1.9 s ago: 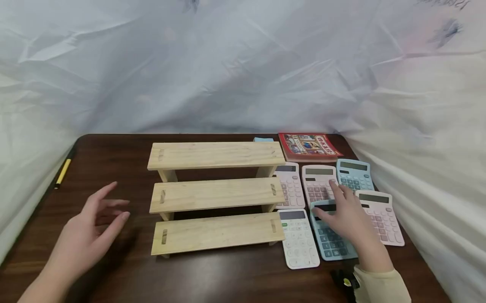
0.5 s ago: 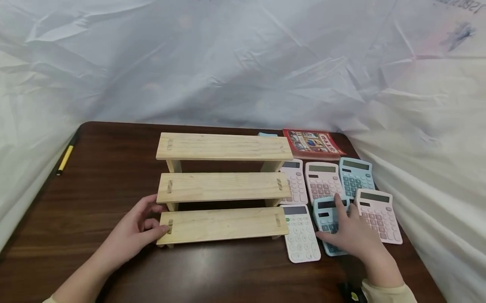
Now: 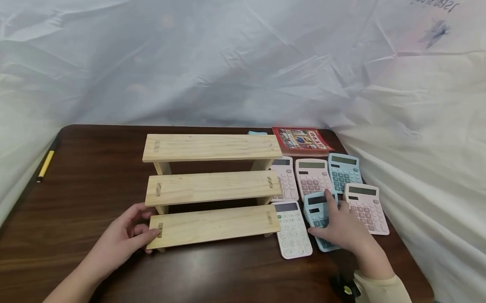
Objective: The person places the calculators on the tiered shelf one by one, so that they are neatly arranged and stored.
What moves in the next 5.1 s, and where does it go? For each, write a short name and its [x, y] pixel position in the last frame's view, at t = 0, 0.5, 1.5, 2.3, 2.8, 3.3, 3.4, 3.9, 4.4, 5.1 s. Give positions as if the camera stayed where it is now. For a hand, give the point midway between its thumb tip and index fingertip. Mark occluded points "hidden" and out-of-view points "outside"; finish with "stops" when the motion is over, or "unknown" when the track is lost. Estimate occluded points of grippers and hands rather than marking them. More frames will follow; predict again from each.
light blue calculator: [326, 221] [324, 209] [308, 185] [295, 165] [279, 159] [266, 156] [263, 155] [251, 151] [238, 148] [235, 149]
right hand: [321, 210] [321, 197] [306, 177] [291, 158] [277, 151] [262, 151] [260, 151] [246, 149] [233, 149] [242, 162]

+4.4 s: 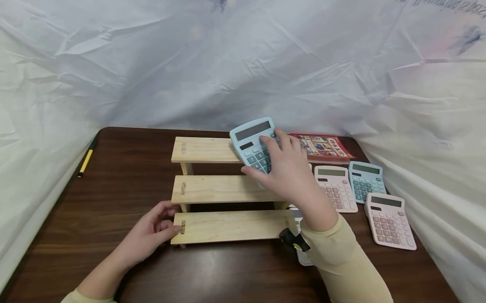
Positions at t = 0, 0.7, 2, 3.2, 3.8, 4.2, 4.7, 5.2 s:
light blue calculator: [259, 151] [256, 153] [222, 146] [215, 141] stops
right hand: [255, 153] [263, 165] [234, 167] [226, 161] [226, 161] [224, 161] [262, 168] [294, 179]

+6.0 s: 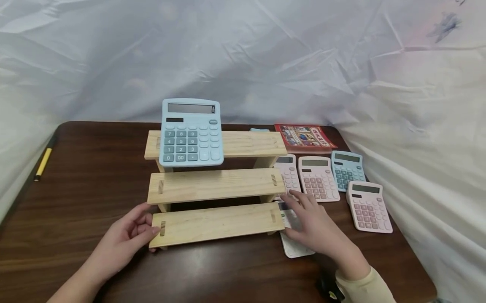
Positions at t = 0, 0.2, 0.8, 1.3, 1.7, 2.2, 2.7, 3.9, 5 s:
white calculator: [293, 231] [293, 231] [292, 230] [299, 229] [303, 224] [305, 208] [303, 185] [250, 147] [244, 145]
right hand: [284, 214] [281, 220] [279, 222] [288, 216] [294, 211] [300, 191] [297, 169] [243, 140] [233, 142]

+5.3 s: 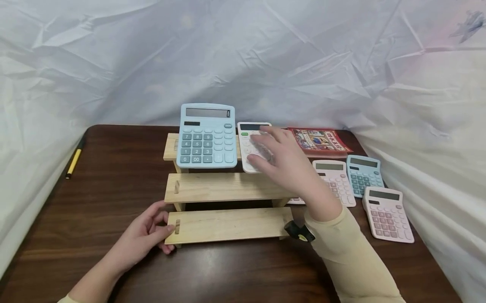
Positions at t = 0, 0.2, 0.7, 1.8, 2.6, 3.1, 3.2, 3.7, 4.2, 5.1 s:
pink calculator: [296, 200] [296, 200] [296, 200] [296, 200] [298, 181] stops
left hand: [172, 218] [173, 217] [174, 220] [173, 219] [174, 219] [174, 219] [173, 219] [174, 220] [176, 230] [175, 229]
right hand: [253, 147] [277, 144] [298, 154] [303, 155] [295, 171] [292, 178] [291, 178] [290, 178] [289, 178] [295, 176]

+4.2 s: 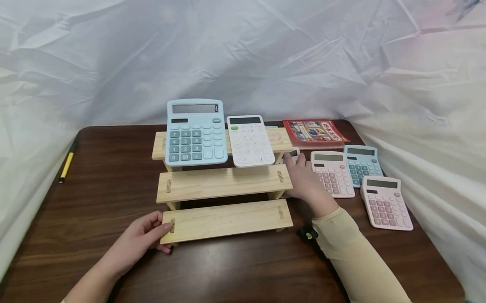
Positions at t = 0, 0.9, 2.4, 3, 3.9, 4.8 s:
pink calculator: [290, 171] [293, 175] [299, 225] [257, 216] [232, 196] [215, 194]
left hand: [170, 229] [170, 228] [171, 222] [173, 217] stops
right hand: [284, 171] [289, 169] [289, 202] [257, 201] [244, 207] [229, 208]

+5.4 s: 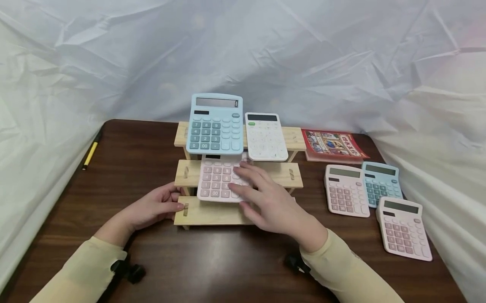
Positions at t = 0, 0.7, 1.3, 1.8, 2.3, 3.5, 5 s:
right hand: [236, 196] [230, 196] [230, 199] [231, 199] [228, 202] [221, 191] [304, 183]

